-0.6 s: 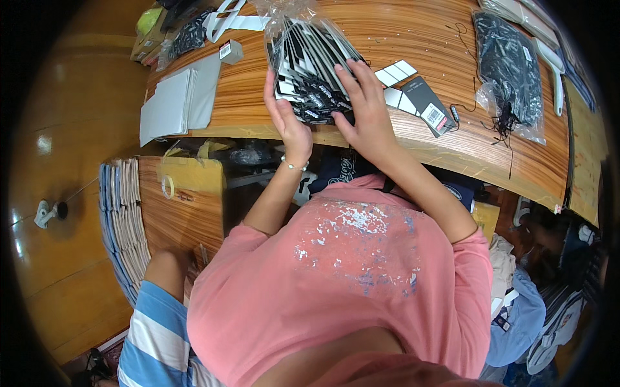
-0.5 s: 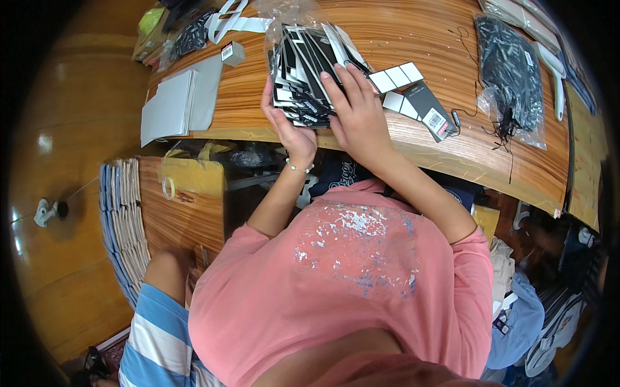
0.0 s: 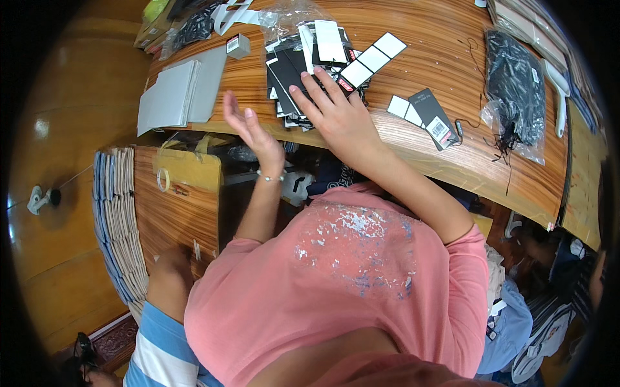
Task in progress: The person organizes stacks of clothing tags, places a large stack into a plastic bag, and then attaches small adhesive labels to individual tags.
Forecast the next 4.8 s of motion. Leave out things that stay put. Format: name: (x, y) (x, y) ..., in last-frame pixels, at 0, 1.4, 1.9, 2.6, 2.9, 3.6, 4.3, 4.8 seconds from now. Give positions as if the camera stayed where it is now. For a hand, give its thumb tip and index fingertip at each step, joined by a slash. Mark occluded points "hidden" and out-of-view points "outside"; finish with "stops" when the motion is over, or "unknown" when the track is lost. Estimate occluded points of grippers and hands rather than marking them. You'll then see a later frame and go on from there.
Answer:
bundle of black and white tags in a clear plastic bag: (308, 75) (316, 91) stops
long white clothing tag: (329, 41) (315, 38) (314, 41) (317, 42) (317, 41) (320, 45) (338, 37) (332, 74)
narrow folding white tag with red and black end: (370, 62) hidden (366, 41) (377, 49) (366, 58) (352, 55) hidden hidden
left hand: (249, 106)/(239, 90) (307, 37)/(305, 14) (310, 42)/(306, 18) (310, 38)/(313, 21) (310, 37)/(311, 21) (311, 37)/(315, 24) (311, 31)/(317, 4) (306, 38)/(305, 32)
right hand: (318, 114)/(302, 89) (372, 51)/(364, 47) (377, 42)/(366, 36) (383, 47)/(381, 37) (374, 57)/(369, 54) (360, 61)/(360, 49) (346, 50)/(349, 26) (346, 70)/(337, 64)

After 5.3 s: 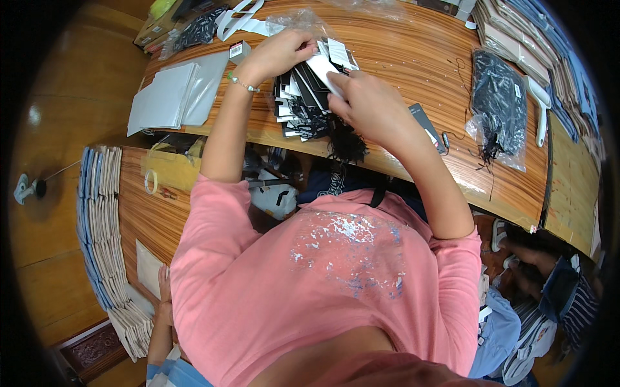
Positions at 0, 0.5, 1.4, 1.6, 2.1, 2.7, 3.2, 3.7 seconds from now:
bundle of black and white tags in a clear plastic bag: (312, 95) (313, 92) (316, 96) (318, 96) (310, 103) (330, 90) (324, 72) (293, 45)
left hand: (316, 49)/(308, 48) (259, 60)/(258, 41) (310, 128)/(284, 99) (328, 146)/(284, 98) (313, 148)/(272, 108) (311, 132)/(313, 100) (296, 59)/(293, 25) (254, 38)/(268, 27)
right hand: (333, 101)/(341, 89) (322, 80)/(334, 49) (356, 108)/(361, 81) (343, 116)/(358, 83) (343, 136)/(357, 91) (360, 111)/(381, 79) (380, 46)/(361, 41) (324, 49)/(332, 39)

